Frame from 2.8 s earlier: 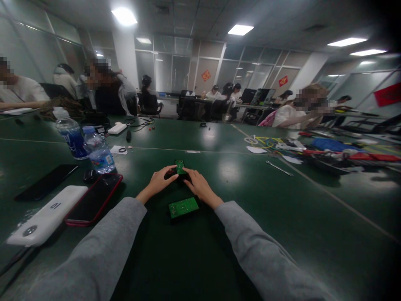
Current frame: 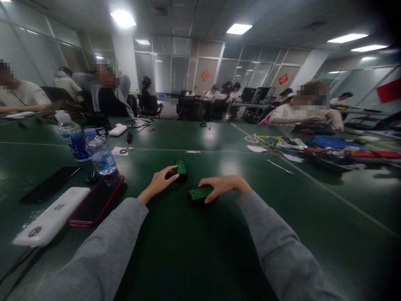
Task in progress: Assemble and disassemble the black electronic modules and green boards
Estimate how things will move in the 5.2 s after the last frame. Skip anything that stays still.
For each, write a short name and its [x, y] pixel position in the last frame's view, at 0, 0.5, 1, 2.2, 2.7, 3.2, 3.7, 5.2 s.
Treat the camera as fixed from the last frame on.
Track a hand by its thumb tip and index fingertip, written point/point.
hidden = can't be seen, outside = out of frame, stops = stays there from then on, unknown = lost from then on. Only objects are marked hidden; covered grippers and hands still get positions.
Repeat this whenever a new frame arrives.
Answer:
green circuit board with small screen: [200, 193] [208, 170] [202, 172] [190, 165] [201, 167] stops
black module housing: [199, 201] [205, 174] [199, 177] [192, 173] [201, 163] [203, 166] [198, 166] [213, 167]
right hand: [207, 202]/[199, 190] [204, 182]/[207, 164] [203, 186]/[202, 161] [189, 178]/[193, 166] [204, 175]/[205, 162] [201, 172]/[208, 162] [195, 175]/[196, 163] [189, 173]/[190, 165]

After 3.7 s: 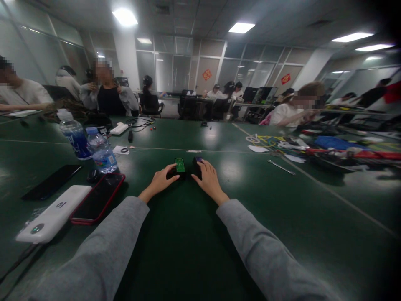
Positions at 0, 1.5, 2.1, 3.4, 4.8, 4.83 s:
black module housing: [199, 166] [214, 167] stops
black module housing: [181, 173] [180, 173] [174, 170] [178, 166] [183, 155] [181, 155]
left hand: [179, 176]/[177, 164] [177, 180]/[177, 164] [170, 176]/[170, 159] [170, 172]/[172, 164] stops
right hand: [196, 175]/[197, 163] [190, 173]/[191, 164] [185, 180]/[184, 166] [181, 175]/[178, 166] [179, 171]/[183, 156] [178, 171]/[181, 156]

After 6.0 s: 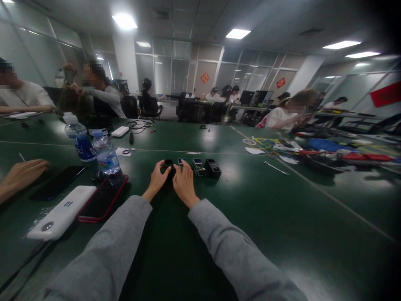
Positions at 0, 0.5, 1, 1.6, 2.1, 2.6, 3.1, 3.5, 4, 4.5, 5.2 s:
left hand: [169, 167]/[165, 161] [170, 170]/[168, 160] [167, 167]/[168, 161] [175, 172]/[173, 162] [174, 172]/[173, 162] [174, 172]/[172, 163] [174, 173]/[172, 164] [173, 172]/[172, 164] [173, 173]/[172, 164] [174, 174]/[172, 164] [174, 178]/[171, 162]
right hand: [178, 174]/[175, 165] [216, 169]/[219, 163] [212, 171]/[215, 166] [186, 183]/[181, 172] [185, 184]/[181, 172] [194, 178]/[194, 169] [193, 177]/[193, 168] [211, 170]/[213, 162] [210, 173]/[213, 165] [209, 173]/[213, 164] [206, 170]/[207, 164]

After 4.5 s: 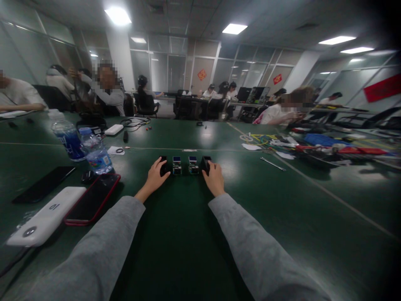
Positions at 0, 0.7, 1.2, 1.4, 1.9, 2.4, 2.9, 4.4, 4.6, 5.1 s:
black module housing: [206, 165] [202, 165] [201, 164] [199, 165] [197, 164] [202, 164] [202, 160] stops
left hand: [168, 172]/[167, 162] [169, 176]/[166, 160] [169, 177]/[167, 160] [171, 176]/[169, 162] [171, 173]/[171, 162] [164, 171]/[165, 162] [175, 179]/[183, 170] [169, 172]/[170, 165] [173, 174]/[174, 164] [176, 173]/[180, 167]
right hand: [205, 171]/[209, 161] [202, 167]/[203, 162] [200, 169]/[200, 162] [198, 169]/[199, 162] [196, 172]/[197, 162] [201, 170]/[203, 162] [190, 174]/[185, 167] [195, 172]/[190, 166] stops

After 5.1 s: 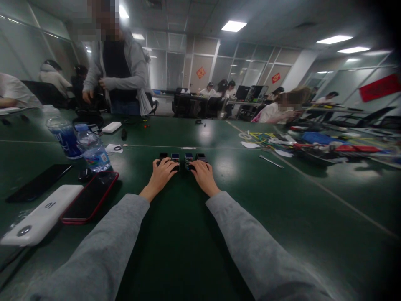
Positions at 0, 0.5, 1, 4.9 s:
left hand: [176, 171]/[180, 164] [175, 171]/[179, 164] [168, 172]/[168, 159] [154, 165]/[154, 158]
right hand: [195, 169]/[190, 164] [195, 169]/[190, 164] [200, 165]/[198, 158] unknown

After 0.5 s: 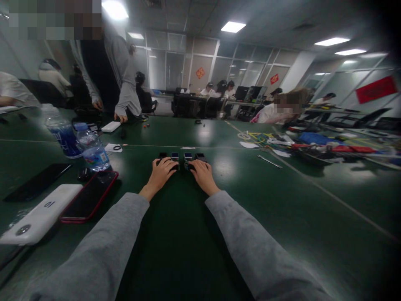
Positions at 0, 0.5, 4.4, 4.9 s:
left hand: [175, 170]/[179, 163] [168, 171]/[168, 159] [154, 165]/[154, 157] [154, 165]/[154, 158]
right hand: [194, 169]/[189, 163] [199, 165]/[197, 158] unknown

